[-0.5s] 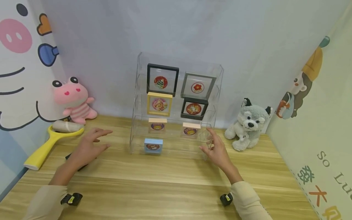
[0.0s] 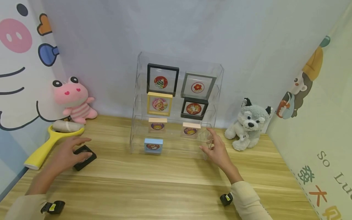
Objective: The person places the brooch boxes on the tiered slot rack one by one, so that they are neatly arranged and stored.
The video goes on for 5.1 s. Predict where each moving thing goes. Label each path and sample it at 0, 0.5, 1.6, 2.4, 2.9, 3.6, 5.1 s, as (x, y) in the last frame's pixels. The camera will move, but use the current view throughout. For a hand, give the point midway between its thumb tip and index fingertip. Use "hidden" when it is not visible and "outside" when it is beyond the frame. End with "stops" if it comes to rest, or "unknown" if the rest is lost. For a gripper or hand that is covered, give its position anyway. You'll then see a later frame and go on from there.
small black brooch box: (83, 158) (82, 158) (84, 155) (87, 153) (87, 152) (92, 150) (157, 153)
left hand: (95, 145) (88, 151) (87, 152) (90, 151) (89, 149) (92, 146) (154, 149)

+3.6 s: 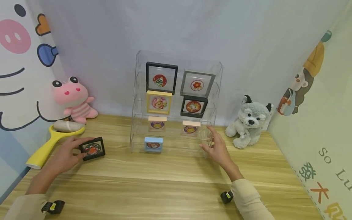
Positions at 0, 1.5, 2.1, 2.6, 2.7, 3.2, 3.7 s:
small black brooch box: (92, 149) (157, 151) (180, 144) (187, 143) (188, 144) (188, 147) (188, 148)
left hand: (93, 145) (154, 147) (177, 139) (187, 139) (188, 140) (189, 143) (187, 143)

